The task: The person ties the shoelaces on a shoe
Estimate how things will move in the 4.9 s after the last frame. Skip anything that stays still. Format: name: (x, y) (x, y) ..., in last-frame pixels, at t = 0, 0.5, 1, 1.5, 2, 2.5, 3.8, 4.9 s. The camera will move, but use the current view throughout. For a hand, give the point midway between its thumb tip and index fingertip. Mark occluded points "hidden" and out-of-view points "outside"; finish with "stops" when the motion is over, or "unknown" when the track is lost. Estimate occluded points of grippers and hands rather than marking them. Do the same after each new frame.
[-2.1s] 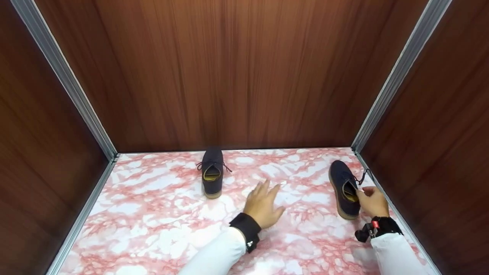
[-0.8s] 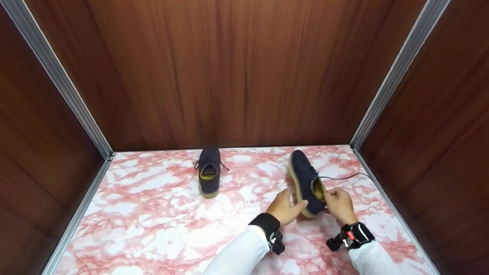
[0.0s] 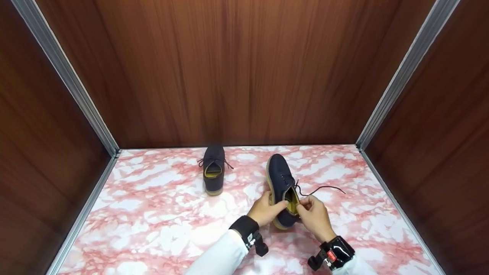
navy shoe with yellow lining: (282, 190) (272, 198) (266, 207) (264, 214) (262, 216) (262, 217) (254, 216) (255, 218)
dark shoelace: (300, 192) (290, 196) (286, 203) (284, 207) (281, 208) (279, 209) (260, 205) (257, 209)
left hand: (284, 194) (271, 202) (266, 211) (260, 207) (264, 197) (262, 193) (222, 190) (218, 207)
right hand: (302, 202) (288, 203) (279, 209) (278, 214) (274, 215) (273, 216) (269, 216) (295, 202)

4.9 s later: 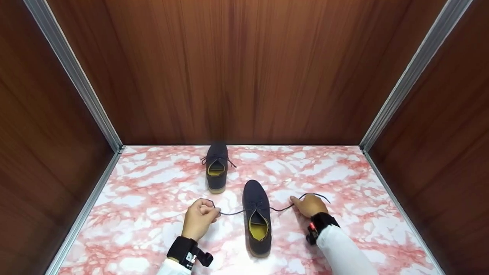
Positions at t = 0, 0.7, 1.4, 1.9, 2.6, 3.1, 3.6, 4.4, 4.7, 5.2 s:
dark shoelace: (260, 209) (260, 209) (263, 205) (274, 190) (271, 184) (270, 185) (269, 185) (269, 191) stops
left hand: (221, 205) (222, 200) (242, 180) (262, 177) (270, 182) (270, 185) (270, 189) (268, 187) (268, 187) (266, 184)
right hand: (297, 202) (303, 204) (302, 179) (293, 170) (286, 174) (283, 172) (279, 168) (276, 201) (275, 200) (282, 198)

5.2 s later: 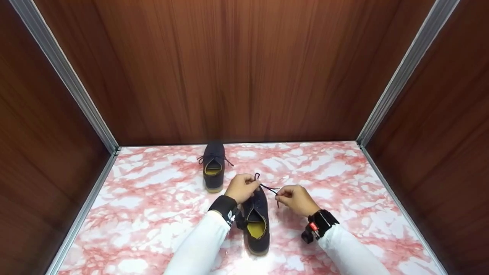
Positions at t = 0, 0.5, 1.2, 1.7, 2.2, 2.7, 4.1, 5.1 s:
left hand: (262, 182) (261, 183) (263, 184) (263, 186) (260, 187) (256, 188) (255, 191) (254, 192)
right hand: (280, 196) (286, 192) (279, 187) (269, 194) (268, 198) (282, 191) (266, 198) (278, 192)

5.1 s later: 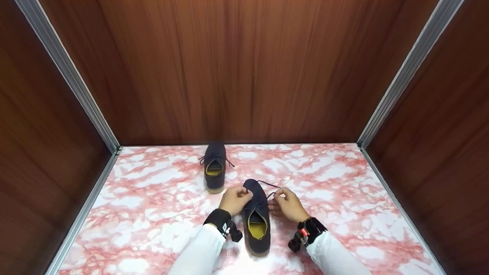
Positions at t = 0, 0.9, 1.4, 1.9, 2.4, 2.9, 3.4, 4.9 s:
dark shoelace: (266, 186) (267, 189) (267, 191) (266, 193) (262, 198) (258, 198) (257, 202) (256, 209)
left hand: (255, 192) (255, 193) (253, 191) (250, 193) (248, 191) (244, 178) (243, 178) (236, 190)
right hand: (279, 193) (291, 180) (281, 176) (279, 176) (275, 180) (273, 179) (276, 179) (286, 182)

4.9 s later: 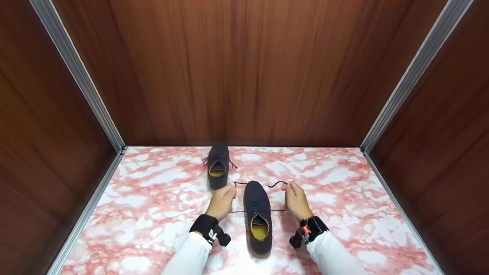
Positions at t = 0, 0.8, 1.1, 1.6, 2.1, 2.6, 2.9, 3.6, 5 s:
dark shoelace: (258, 211) (258, 212) (258, 212) (260, 211) (259, 212) (259, 211) (260, 210) (260, 208) (245, 207)
left hand: (239, 191) (237, 193) (240, 189) (251, 181) (243, 182) (246, 198) (243, 202) stops
right hand: (288, 184) (289, 188) (287, 190) (289, 190) (288, 189) (287, 188) (289, 185) (285, 179) (255, 210)

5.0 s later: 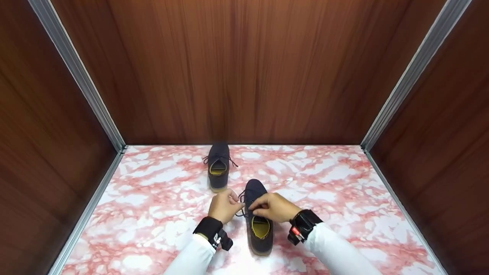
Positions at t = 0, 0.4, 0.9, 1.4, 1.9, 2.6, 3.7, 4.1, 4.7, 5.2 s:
dark shoelace: (246, 205) (247, 206) (246, 202) (245, 201) (247, 200) (251, 199) (248, 198) (249, 200) (256, 203) (260, 208)
left hand: (244, 200) (246, 199) (246, 197) (236, 193) (245, 187) (248, 188) (242, 191) (245, 197) (253, 201) (260, 212)
right hand: (256, 208) (258, 214) (260, 205) (264, 203) (266, 199) (268, 199) (271, 194) stops

